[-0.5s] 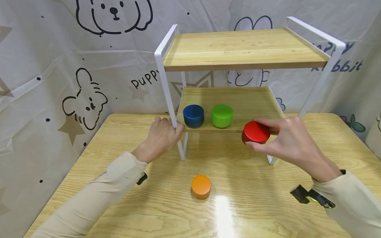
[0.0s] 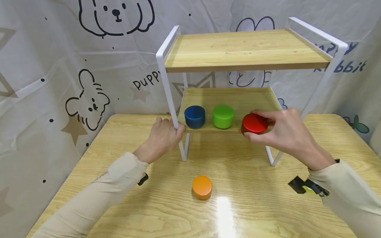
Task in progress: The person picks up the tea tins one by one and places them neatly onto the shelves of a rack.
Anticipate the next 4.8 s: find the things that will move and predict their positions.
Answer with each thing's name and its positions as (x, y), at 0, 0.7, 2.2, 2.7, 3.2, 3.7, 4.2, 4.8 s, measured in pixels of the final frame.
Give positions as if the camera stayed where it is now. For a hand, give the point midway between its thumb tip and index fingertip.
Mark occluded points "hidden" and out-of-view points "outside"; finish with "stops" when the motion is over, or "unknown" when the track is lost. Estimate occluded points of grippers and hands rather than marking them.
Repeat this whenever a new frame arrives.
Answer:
red round tea tin: (254, 125) (251, 117) stops
right hand: (248, 125) (245, 115) (267, 124) (259, 140) (230, 155) (201, 175) (195, 185) (199, 185)

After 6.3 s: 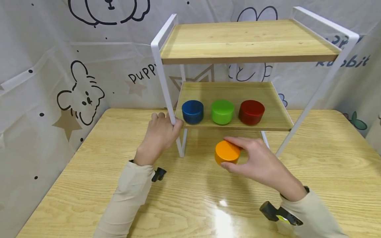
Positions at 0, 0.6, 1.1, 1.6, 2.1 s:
orange round tea tin: (227, 153) (260, 140) (280, 130) (277, 120) (278, 115)
right hand: (221, 151) (254, 137) (274, 128) (273, 120) (274, 111)

